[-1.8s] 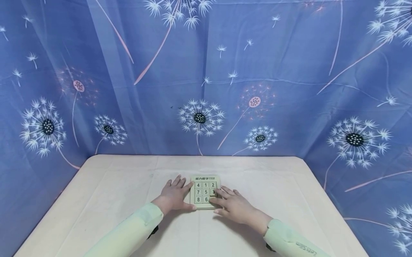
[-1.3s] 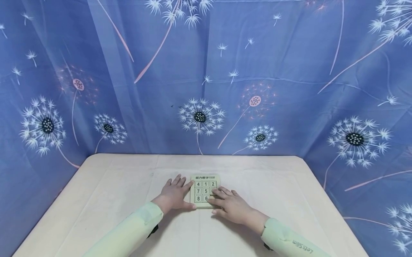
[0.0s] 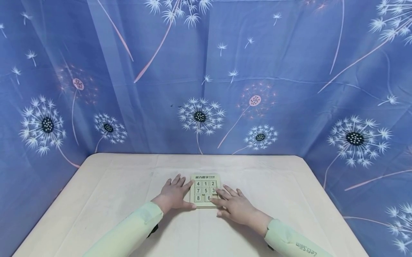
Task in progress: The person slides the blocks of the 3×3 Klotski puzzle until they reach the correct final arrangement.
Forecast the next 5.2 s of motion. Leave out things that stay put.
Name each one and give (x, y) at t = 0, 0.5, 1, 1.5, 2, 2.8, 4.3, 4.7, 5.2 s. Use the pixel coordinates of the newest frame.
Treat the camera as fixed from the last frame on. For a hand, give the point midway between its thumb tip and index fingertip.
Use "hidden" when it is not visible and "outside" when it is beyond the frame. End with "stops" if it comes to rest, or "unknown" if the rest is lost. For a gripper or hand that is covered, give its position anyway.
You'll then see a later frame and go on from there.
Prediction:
right hand: (217, 207) (217, 207) (219, 208) (221, 207) (222, 207) (213, 205) (205, 207) (207, 207) (209, 207)

